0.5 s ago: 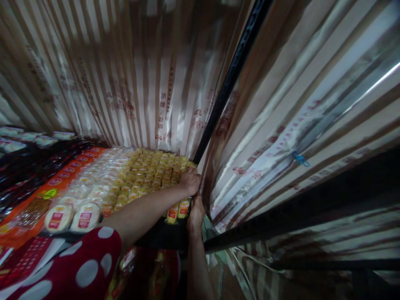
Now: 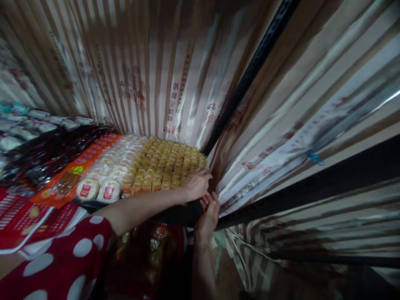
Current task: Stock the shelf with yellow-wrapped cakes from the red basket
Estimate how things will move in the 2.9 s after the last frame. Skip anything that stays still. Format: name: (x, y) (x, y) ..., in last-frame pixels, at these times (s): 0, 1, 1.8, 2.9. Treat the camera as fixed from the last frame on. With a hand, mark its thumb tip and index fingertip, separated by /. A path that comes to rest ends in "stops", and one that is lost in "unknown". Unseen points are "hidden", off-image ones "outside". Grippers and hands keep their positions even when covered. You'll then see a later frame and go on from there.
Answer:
left hand: (206, 182)/(211, 183) (121, 250)/(128, 240) (137, 250)/(140, 245) (172, 212)/(177, 198)

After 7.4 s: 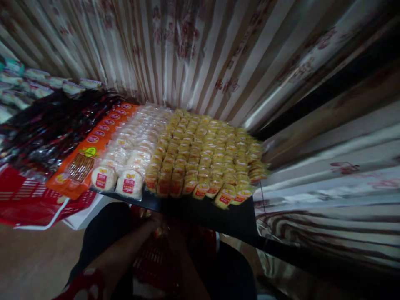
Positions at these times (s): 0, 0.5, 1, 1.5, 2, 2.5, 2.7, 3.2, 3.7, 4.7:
yellow-wrapped cake: hidden hidden (170, 232) (198, 257) (274, 204) (279, 188) (270, 188) (270, 178) (266, 180) (258, 183)

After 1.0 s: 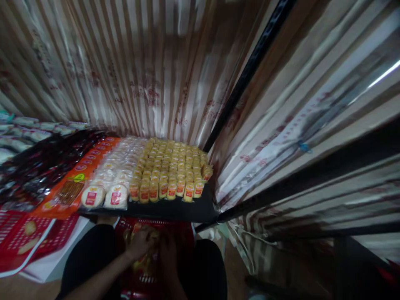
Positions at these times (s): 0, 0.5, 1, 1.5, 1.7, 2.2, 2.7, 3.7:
yellow-wrapped cake: (153, 237) (172, 233) (207, 182) (214, 177) (211, 178) (211, 172) (210, 174) (207, 178)
left hand: (151, 238)/(157, 234) (168, 236)/(176, 224) (205, 182)/(208, 174) (213, 177)/(215, 173) (211, 177)/(211, 175) (210, 176)/(210, 174) (216, 172)/(217, 170) (210, 174)/(209, 172)
right hand: (162, 233)/(162, 229) (178, 237)/(174, 225) (212, 208)/(216, 196) (213, 197)/(214, 190) (214, 192)/(215, 185) (211, 186)/(210, 179) (211, 188)/(210, 183) (208, 187)/(207, 182)

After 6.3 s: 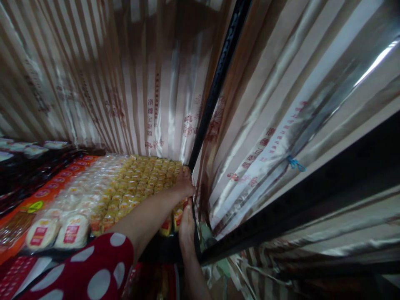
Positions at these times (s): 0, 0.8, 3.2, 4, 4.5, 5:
yellow-wrapped cake: hidden hidden hidden (128, 292) (159, 259) (185, 210)
right hand: (189, 206)/(188, 198) (191, 206)/(192, 198) (108, 285)/(107, 282) outside/(126, 290) (160, 276)/(169, 251) (174, 257)/(186, 235)

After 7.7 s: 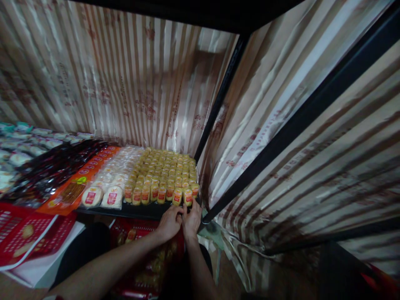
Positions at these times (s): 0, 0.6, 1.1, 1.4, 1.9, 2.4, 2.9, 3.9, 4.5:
yellow-wrapped cake: (188, 197) (188, 197) (190, 196) (194, 197) (195, 194) stops
yellow-wrapped cake: (177, 197) (178, 196) (178, 196) (178, 196) (178, 197) (178, 197) (178, 197) (186, 194) (187, 192)
left hand: (177, 217)/(184, 214) (181, 214)/(186, 208) (180, 213)/(188, 208) (179, 215)/(187, 208) (188, 214)/(194, 205) (178, 214)/(185, 210) (172, 213)/(178, 206) (180, 202)/(183, 196) (181, 203)/(184, 197)

